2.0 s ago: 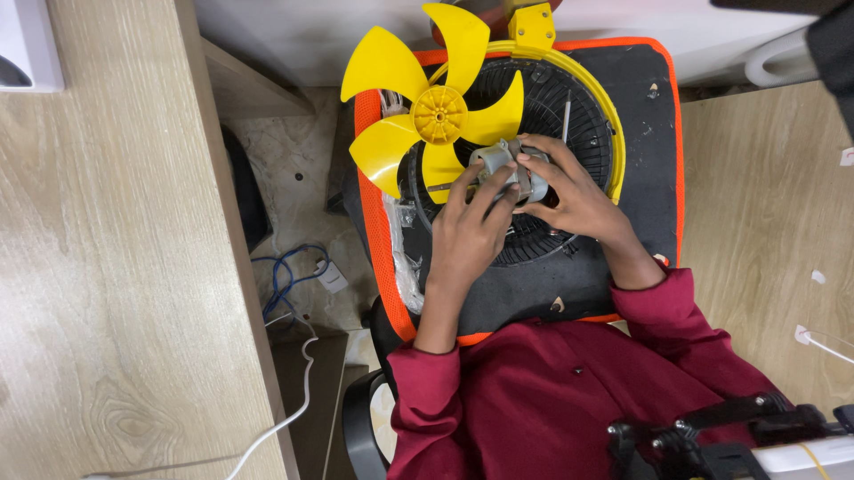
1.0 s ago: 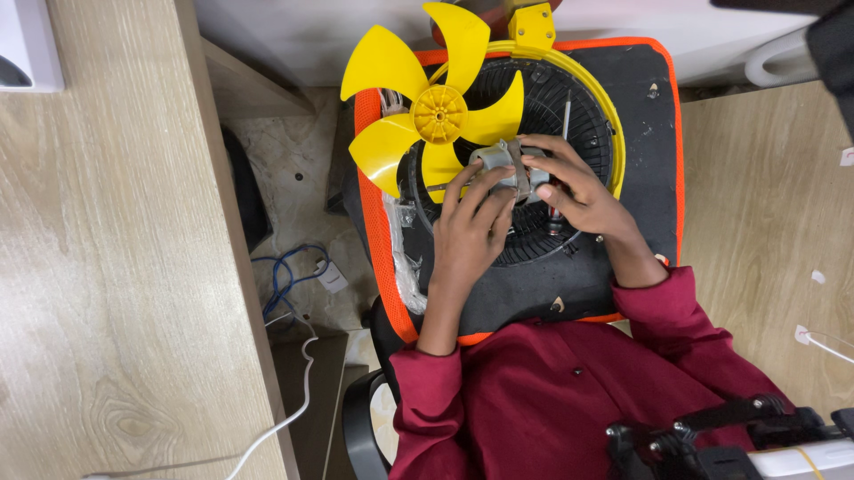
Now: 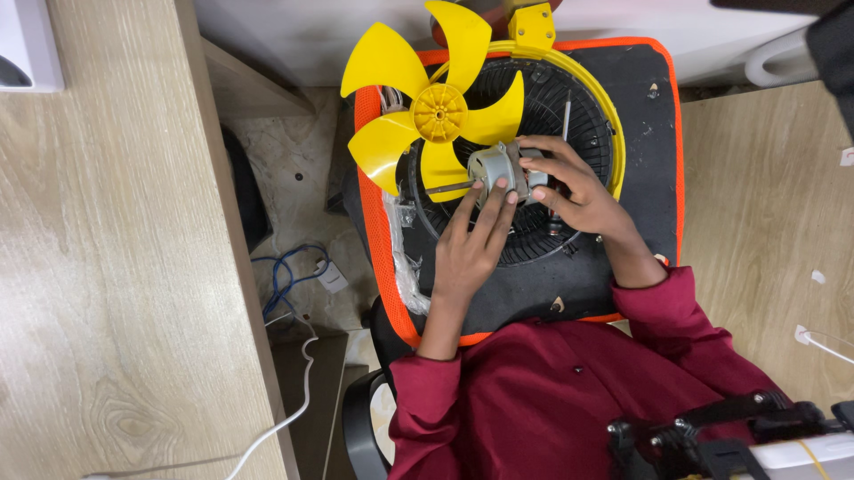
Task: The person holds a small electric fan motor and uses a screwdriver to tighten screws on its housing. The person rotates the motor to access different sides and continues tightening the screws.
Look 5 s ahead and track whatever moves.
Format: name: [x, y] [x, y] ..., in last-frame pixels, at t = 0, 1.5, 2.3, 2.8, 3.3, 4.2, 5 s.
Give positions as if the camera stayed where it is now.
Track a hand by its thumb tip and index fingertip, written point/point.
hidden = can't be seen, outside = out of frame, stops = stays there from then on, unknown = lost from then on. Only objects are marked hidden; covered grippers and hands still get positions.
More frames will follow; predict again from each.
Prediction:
left hand: [501, 217]/[510, 192] [504, 207]/[507, 194] [506, 199]/[495, 174] [509, 200]/[496, 178] [503, 207]/[505, 190] [506, 201]/[504, 186] [505, 209]/[504, 200]

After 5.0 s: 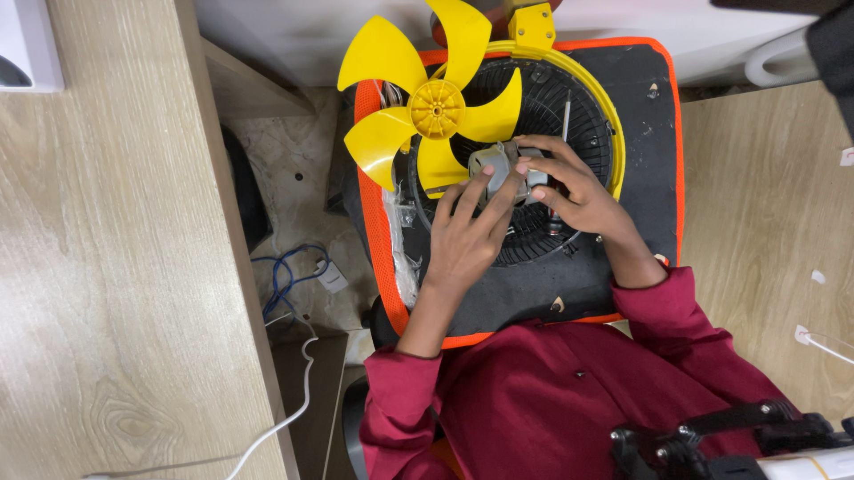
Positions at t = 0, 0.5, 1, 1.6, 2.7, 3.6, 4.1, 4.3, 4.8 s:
right hand: [530, 194]/[519, 165] [527, 196]/[518, 163] [532, 191]/[518, 163] [530, 195]/[523, 164] [534, 196]/[538, 184] stops

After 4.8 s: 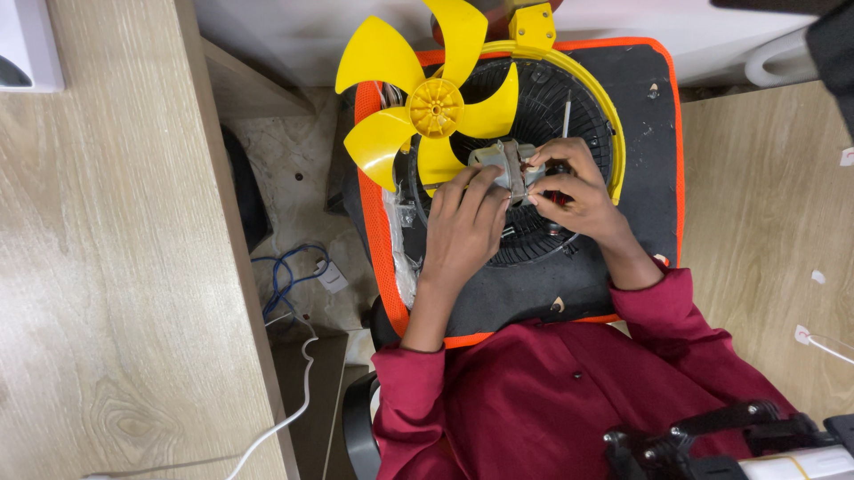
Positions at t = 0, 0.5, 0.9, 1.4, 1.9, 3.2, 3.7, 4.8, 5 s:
left hand: [506, 202]/[500, 189] [490, 227]/[486, 217] [496, 244]/[498, 239] [484, 247]/[492, 237] [491, 237]/[492, 237] [552, 191]/[558, 174] [539, 197]/[554, 171] [555, 195]/[555, 165] [551, 188]/[552, 170]
right hand: [527, 198]/[534, 188] [547, 195]/[547, 189] [546, 202]/[552, 199] [546, 201]/[551, 197] [546, 199]/[551, 196] [561, 181]/[566, 173] [567, 177]/[561, 172] [560, 176]/[560, 172] [559, 178]/[560, 171]

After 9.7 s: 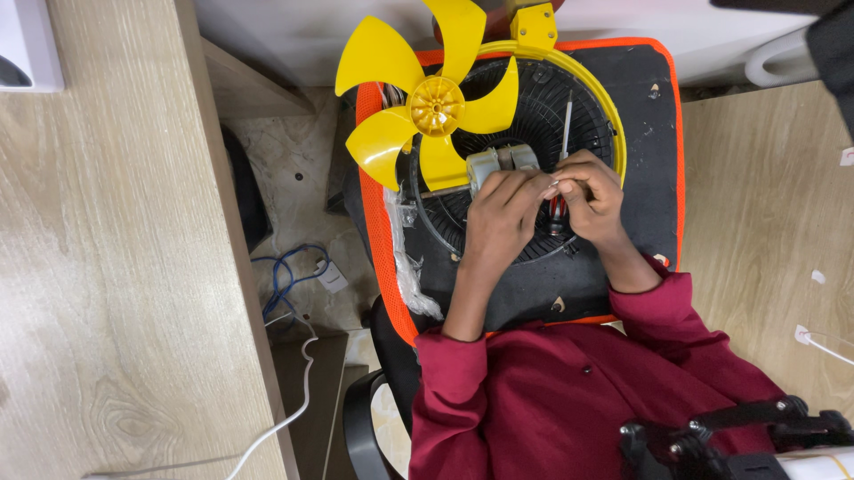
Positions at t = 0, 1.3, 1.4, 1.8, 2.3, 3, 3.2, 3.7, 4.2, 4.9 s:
long silver screw: hidden [554, 186] [554, 187] [556, 183] [554, 184] [552, 184] [553, 181] [556, 174] [560, 167] [570, 157]
left hand: [543, 192]/[548, 176] [545, 193]/[550, 166] [539, 195]/[550, 178] [542, 195]/[552, 172] [544, 196]/[552, 178] [556, 196]/[547, 165] [541, 193]/[549, 176] [544, 190]/[551, 176] [455, 196]/[460, 187] [511, 190]/[518, 180]
right hand: [560, 180]/[556, 174] [564, 184]/[559, 177] [564, 186]/[557, 175] [561, 182]/[555, 175] [559, 183]/[556, 174] [560, 175]/[558, 172] [559, 180]/[556, 174] [557, 180]/[557, 174] [567, 168]/[560, 161] [576, 158]/[564, 159]

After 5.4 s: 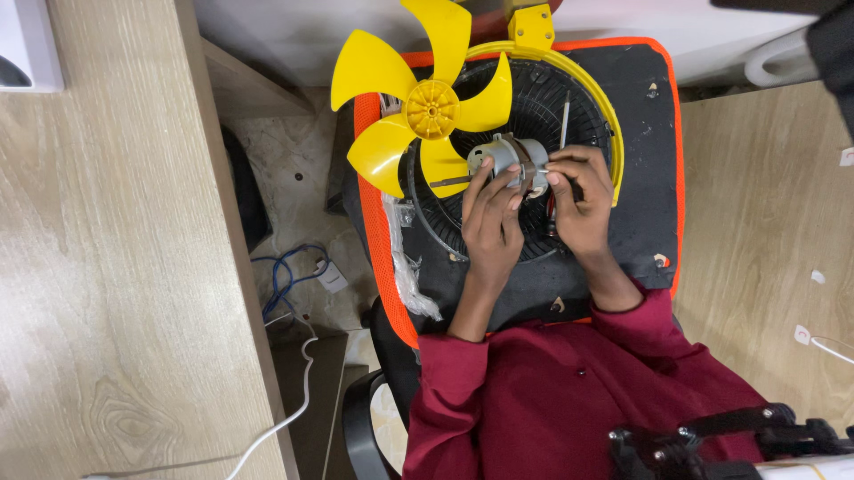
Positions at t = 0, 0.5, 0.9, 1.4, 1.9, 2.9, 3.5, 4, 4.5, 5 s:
small gray metal fan motor: [510, 167] [509, 167] [507, 168] [502, 171] [509, 166] [509, 168] [509, 168] [507, 168] [502, 176] [497, 184]
long silver screw: [543, 169] [540, 166] [531, 171] [514, 180] [532, 166] [526, 171] [523, 171] [525, 173] [511, 186] [509, 199]
left hand: [515, 193]/[517, 186] [518, 194]/[519, 192] [510, 194]/[511, 191] [490, 192]/[495, 183] [506, 193]/[510, 189] [507, 191]/[510, 186] [500, 191]/[502, 180] [505, 194]/[504, 171] [493, 195]/[497, 168] [478, 213]/[472, 204]
right hand: [548, 171]/[548, 166] [556, 164]/[549, 158] [543, 167]/[545, 159] [526, 189]/[533, 179] [545, 168]/[552, 159] [537, 175]/[538, 163] [537, 175]/[538, 161] [537, 176]/[536, 166] [529, 187]/[527, 180] [515, 194]/[516, 183]

